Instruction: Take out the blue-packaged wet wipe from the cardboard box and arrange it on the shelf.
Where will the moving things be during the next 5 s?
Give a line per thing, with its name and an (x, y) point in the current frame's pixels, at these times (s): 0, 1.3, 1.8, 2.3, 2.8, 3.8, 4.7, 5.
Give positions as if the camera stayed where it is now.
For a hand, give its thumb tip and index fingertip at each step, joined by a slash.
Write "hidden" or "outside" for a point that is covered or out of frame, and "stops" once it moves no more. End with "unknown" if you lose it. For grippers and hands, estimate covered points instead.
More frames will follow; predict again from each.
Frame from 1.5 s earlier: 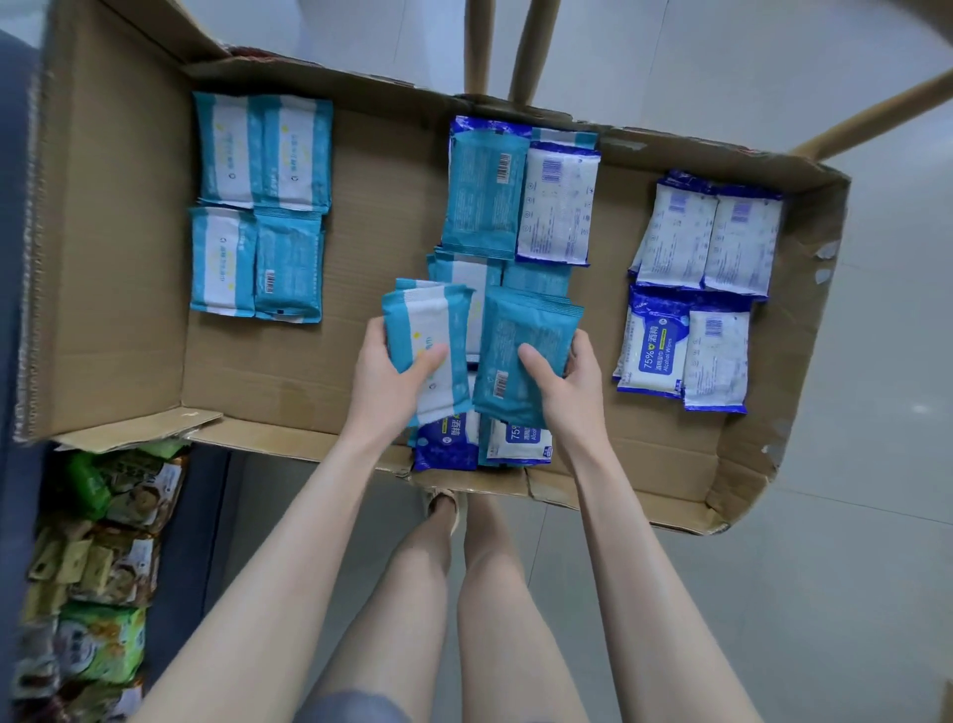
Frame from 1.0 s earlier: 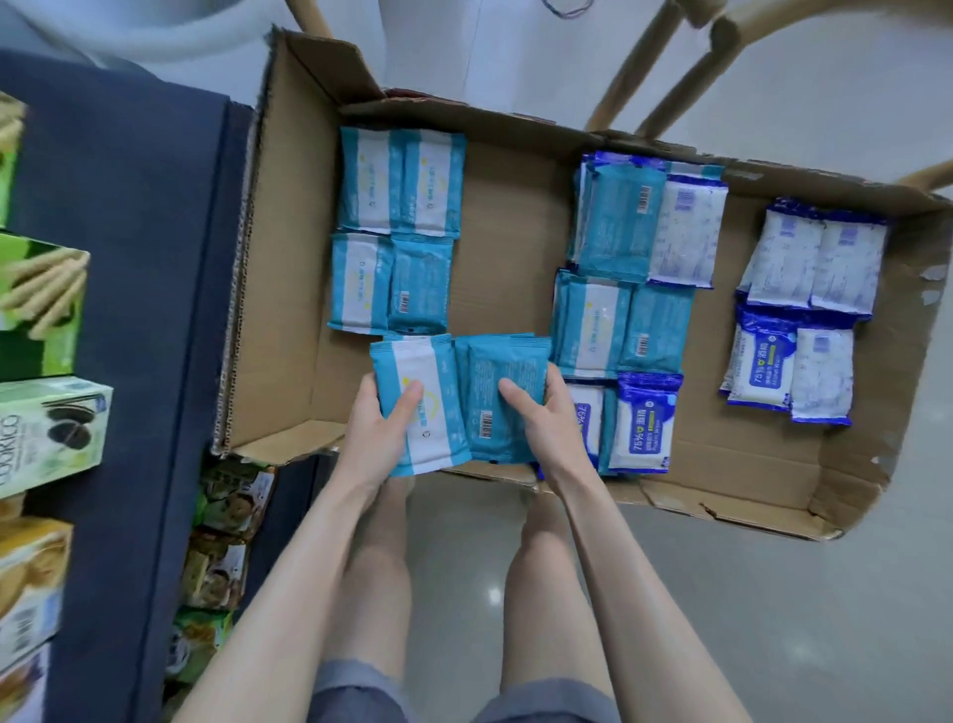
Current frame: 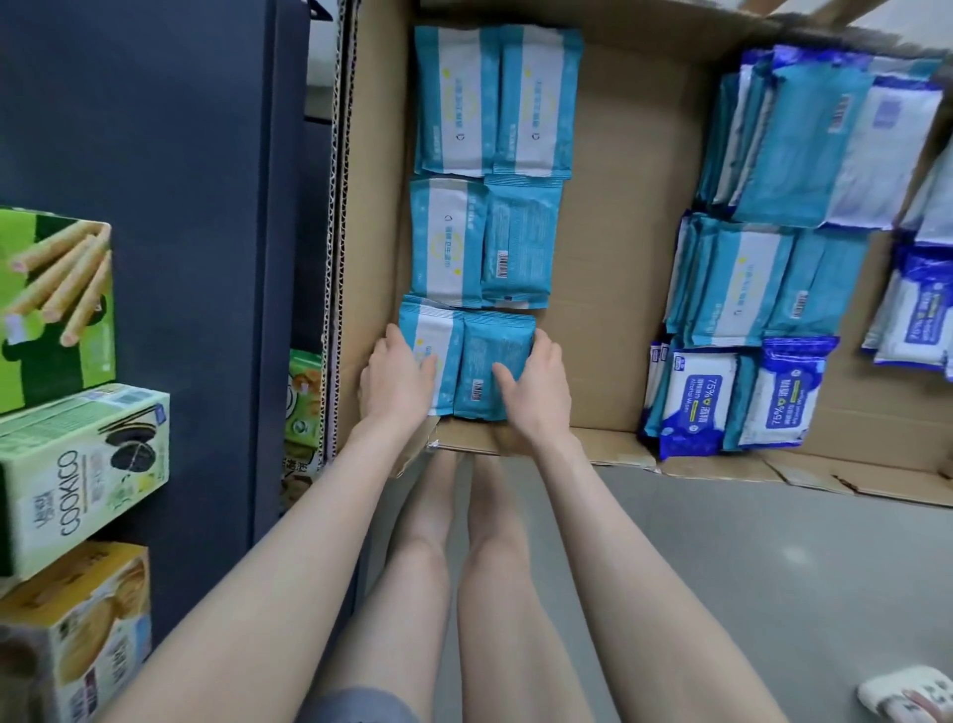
teal wipe packs with white stripe: (740, 286) (740, 286) (740, 286) (740, 286) (740, 286) (723, 285) (532, 316) (452, 242)
teal wipe packs with barcode: (817, 283) (817, 283) (817, 283) (817, 283) (817, 283) (822, 288) (631, 299) (530, 253)
blue alcohol wipe packs: (786, 392) (786, 392) (787, 390) (779, 405) (781, 406) (774, 409) stops
left hand: (426, 349)/(396, 335) (732, 400)/(708, 378) (708, 389)/(670, 378) (706, 392)/(676, 385) (724, 376)/(676, 352) (760, 277)/(697, 266) (536, 293)/(525, 275) (456, 220)/(435, 209)
right hand: (498, 360)/(532, 329) (819, 398)/(806, 385) (777, 389)/(805, 368) (777, 398)/(799, 389) (801, 382)/(824, 363) (824, 277)/(841, 271) (637, 278)/(642, 263) (525, 236)/(541, 224)

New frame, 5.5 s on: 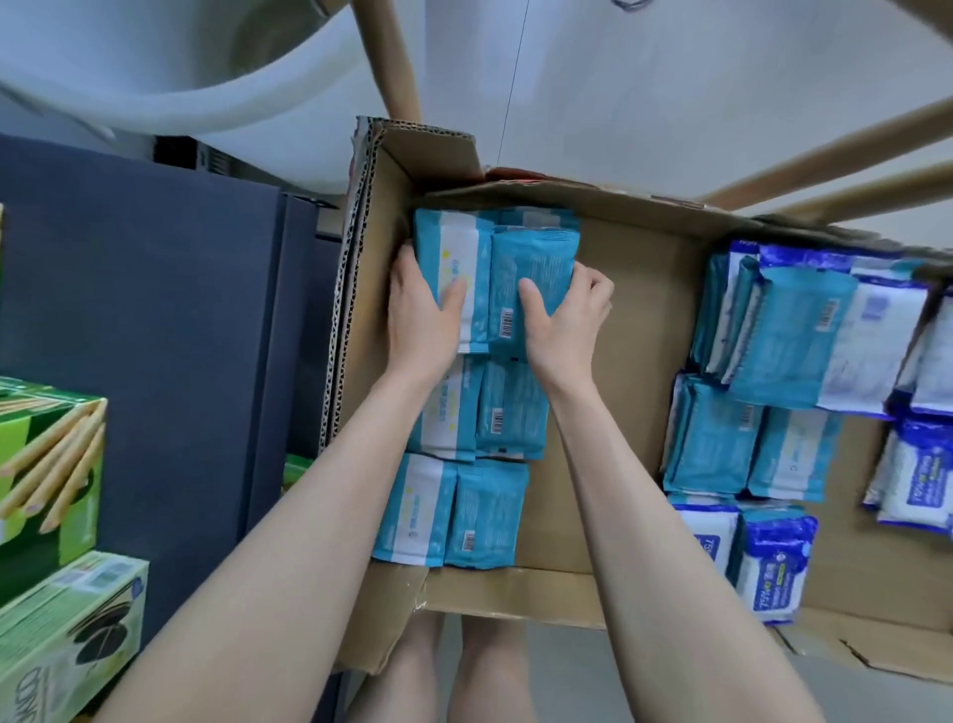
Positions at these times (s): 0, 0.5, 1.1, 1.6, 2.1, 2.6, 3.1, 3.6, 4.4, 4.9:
teal wipe packs with barcode: (713, 438) (713, 438) (713, 438) (713, 438) (719, 439) (695, 497) (470, 466) (429, 414) stops
teal wipe packs with white stripe: (794, 453) (794, 453) (794, 453) (794, 453) (786, 444) (797, 495) (550, 457) (504, 410) (511, 415) (511, 415)
left hand: (458, 275)/(409, 240) (458, 309)/(423, 264) (712, 478)/(697, 454) (751, 460)/(697, 424) (751, 439)/(695, 425) (704, 477)/(680, 470) (478, 446)/(465, 435) (444, 416)/(389, 380) (498, 425)/(485, 384) (767, 473)/(747, 448)
right hand: (526, 279)/(558, 264) (548, 307)/(571, 279) (827, 492)/(813, 469) (827, 464)/(822, 448) (783, 443)/(817, 425) (797, 492)/(781, 470) (546, 460)/(562, 432) (500, 414)/(549, 380) (614, 428)/(619, 394) (852, 478)/(836, 457)

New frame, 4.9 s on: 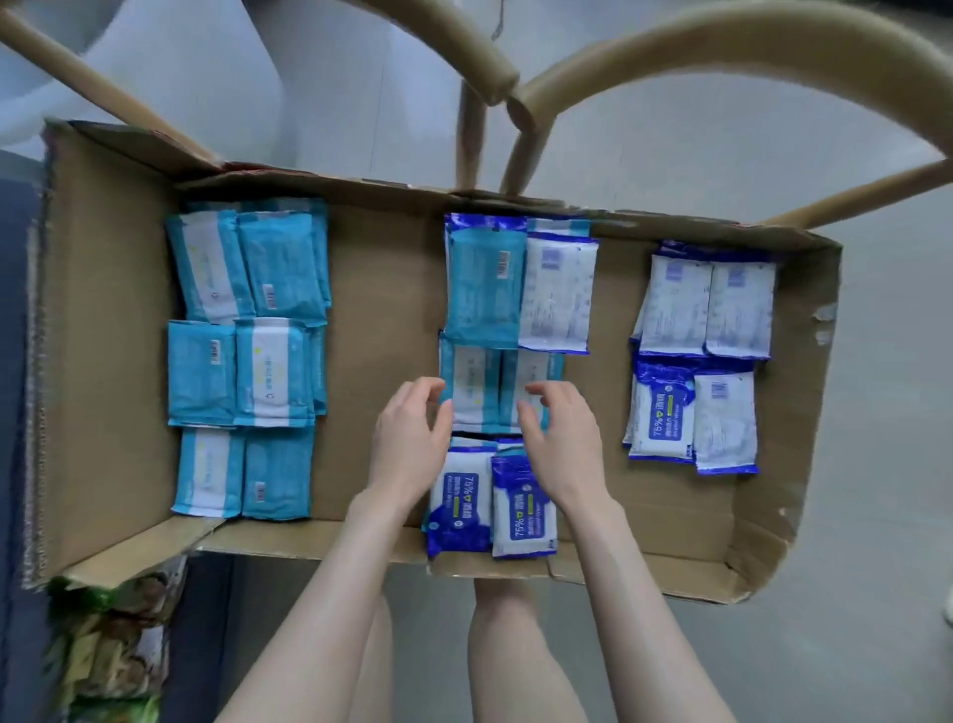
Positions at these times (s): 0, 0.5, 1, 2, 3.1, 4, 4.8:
teal wipe packs with white stripe: (471, 386) (470, 385) (451, 388) (463, 387) (303, 454) (205, 469) (197, 473)
teal wipe packs with white stripe: (532, 380) (531, 388) (541, 392) (570, 427) (388, 432) (271, 479) (265, 479)
left hand: (448, 397)/(446, 381) (485, 385)/(442, 369) (466, 389)/(446, 375) (467, 373)/(462, 362) (302, 432)/(287, 408) (202, 463)/(182, 439) (320, 474)/(324, 446)
right hand: (524, 398)/(527, 386) (530, 391)/(554, 377) (530, 383)/(547, 376) (560, 420)/(564, 402) (382, 423)/(385, 410) (260, 472)/(308, 452) (416, 480)/(426, 454)

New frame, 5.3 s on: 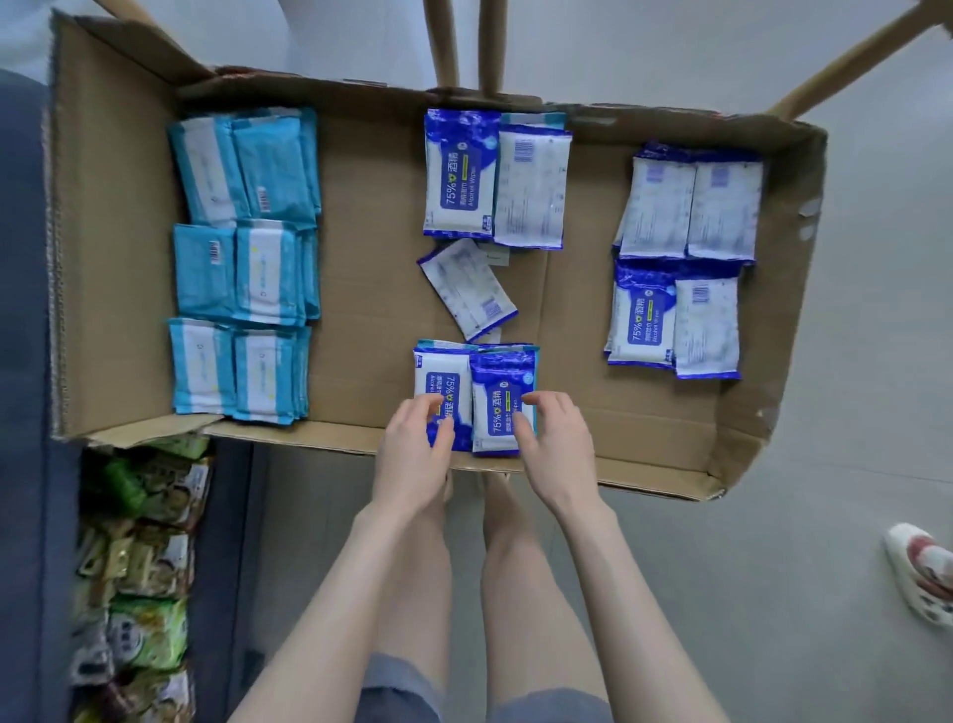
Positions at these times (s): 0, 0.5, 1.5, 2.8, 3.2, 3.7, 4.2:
blue alcohol wipe packs: (442, 398) (443, 393) (422, 305) (462, 190) (513, 286) (632, 423) (614, 412)
blue alcohol wipe packs: (503, 400) (502, 397) (472, 297) (547, 233) (600, 314) (696, 434) (676, 415)
left hand: (446, 416)/(442, 395) (449, 393)/(416, 383) (420, 285)/(412, 287) (467, 157)/(428, 152) (521, 265)/(513, 252) (635, 403)/(619, 394) (619, 408)/(587, 379)
right hand: (518, 410)/(521, 396) (489, 399)/(531, 375) (462, 290)/(482, 276) (533, 221)/(552, 209) (588, 299)/(609, 290) (699, 420)/(719, 400) (681, 410)/(715, 378)

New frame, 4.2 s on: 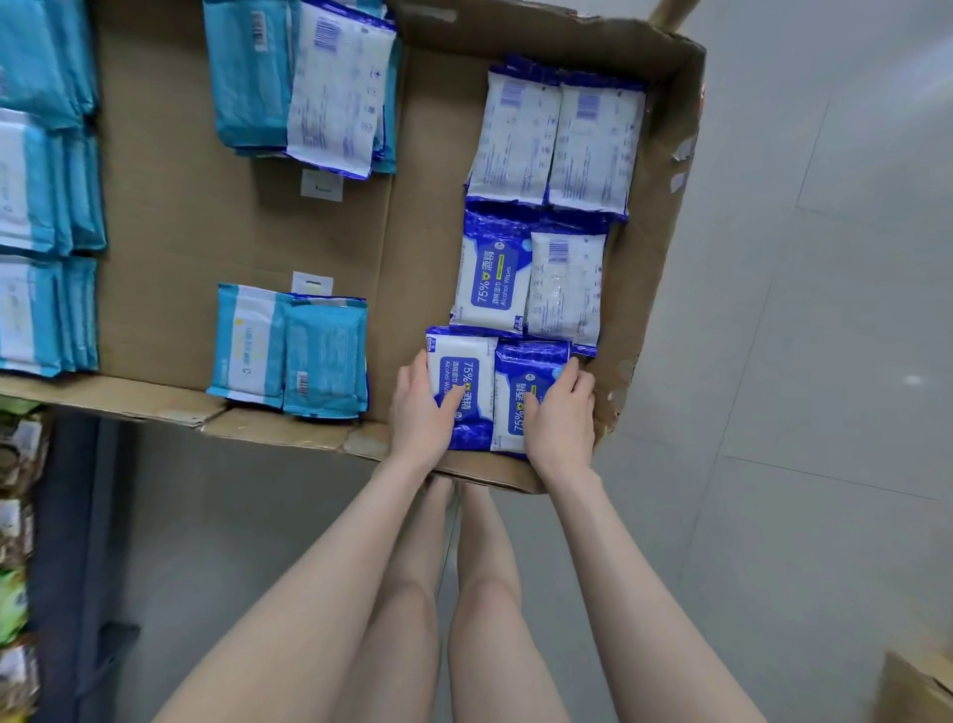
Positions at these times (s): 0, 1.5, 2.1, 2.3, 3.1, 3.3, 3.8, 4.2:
teal wipe packs with white stripe: (250, 344) (249, 341) (234, 345) (229, 345) (203, 326) (164, 213) (224, 70) (225, 69)
teal wipe packs with barcode: (326, 358) (322, 358) (320, 354) (317, 357) (307, 334) (289, 256) (292, 90) (296, 92)
left hand: (458, 382)/(429, 346) (254, 341)/(226, 322) (238, 342)/(228, 341) (236, 344)/(214, 338) (197, 316)/(200, 321) (161, 199)/(166, 198) (220, 53)/(198, 43) (234, 54)/(202, 36)
right hand: (530, 390)/(576, 355) (295, 348)/(360, 338) (306, 342)/(351, 326) (298, 340)/(345, 331) (293, 315)/(319, 305) (277, 230)/(303, 227) (284, 53)/(308, 53) (289, 57)/(317, 58)

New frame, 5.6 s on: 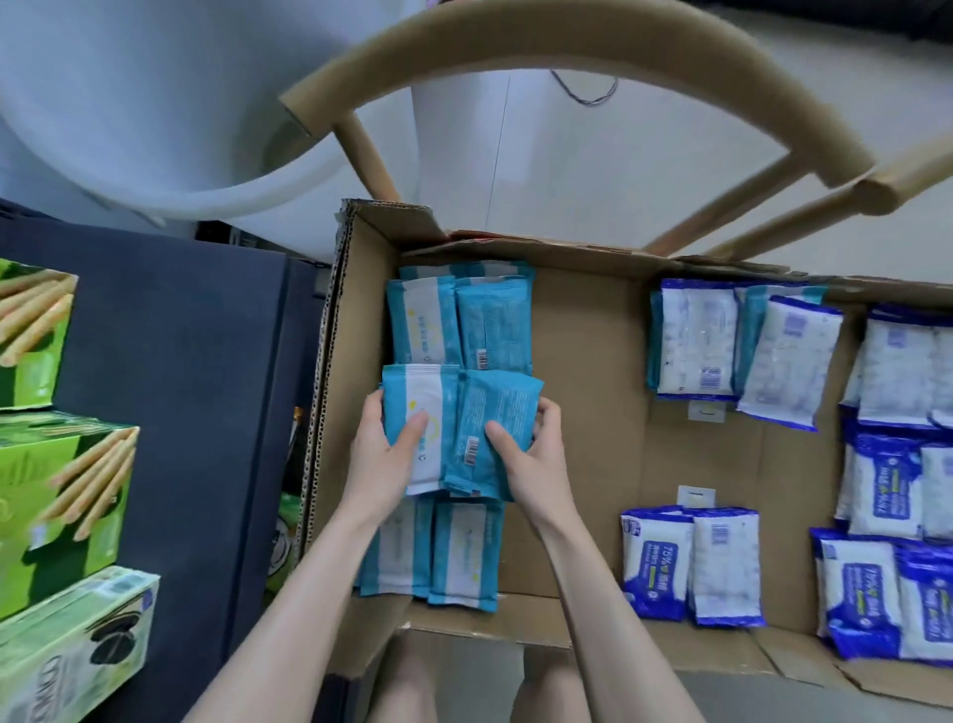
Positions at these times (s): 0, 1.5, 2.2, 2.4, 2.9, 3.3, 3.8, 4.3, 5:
teal wipe packs with white stripe: (421, 426) (412, 323) stops
teal wipe packs with barcode: (493, 432) (492, 321) stops
white wipe pack with blue edges: (697, 340) (697, 340) (697, 340) (697, 336) (658, 350) (681, 342) (682, 347) (684, 432) (694, 374)
white wipe pack with blue edges: (789, 362) (789, 362) (789, 362) (783, 359) (798, 361) (785, 353) (782, 375) (784, 446) (804, 379)
teal wipe pack with barcode: hidden hidden hidden hidden (718, 338) (726, 362) (738, 395) (750, 431) (708, 483)
teal wipe pack with white stripe: (762, 306) (762, 306) (762, 306) (762, 306) (762, 306) (759, 328) (759, 349) (760, 431) (776, 471)
left hand: (424, 405)/(407, 382) (545, 376)/(543, 354) (745, 391)/(725, 368) (725, 345)/(673, 326) (677, 346)/(648, 335) (703, 334)/(675, 325) (702, 342)/(673, 333) (704, 429)/(691, 405) (720, 369)/(695, 353)
right hand: (489, 420)/(517, 396) (654, 382)/(654, 361) (824, 389)/(818, 373) (790, 355)/(832, 328) (797, 345)/(829, 334) (782, 335)/(821, 322) (778, 362)/(804, 350) (777, 435)/(791, 421) (796, 365)/(811, 354)

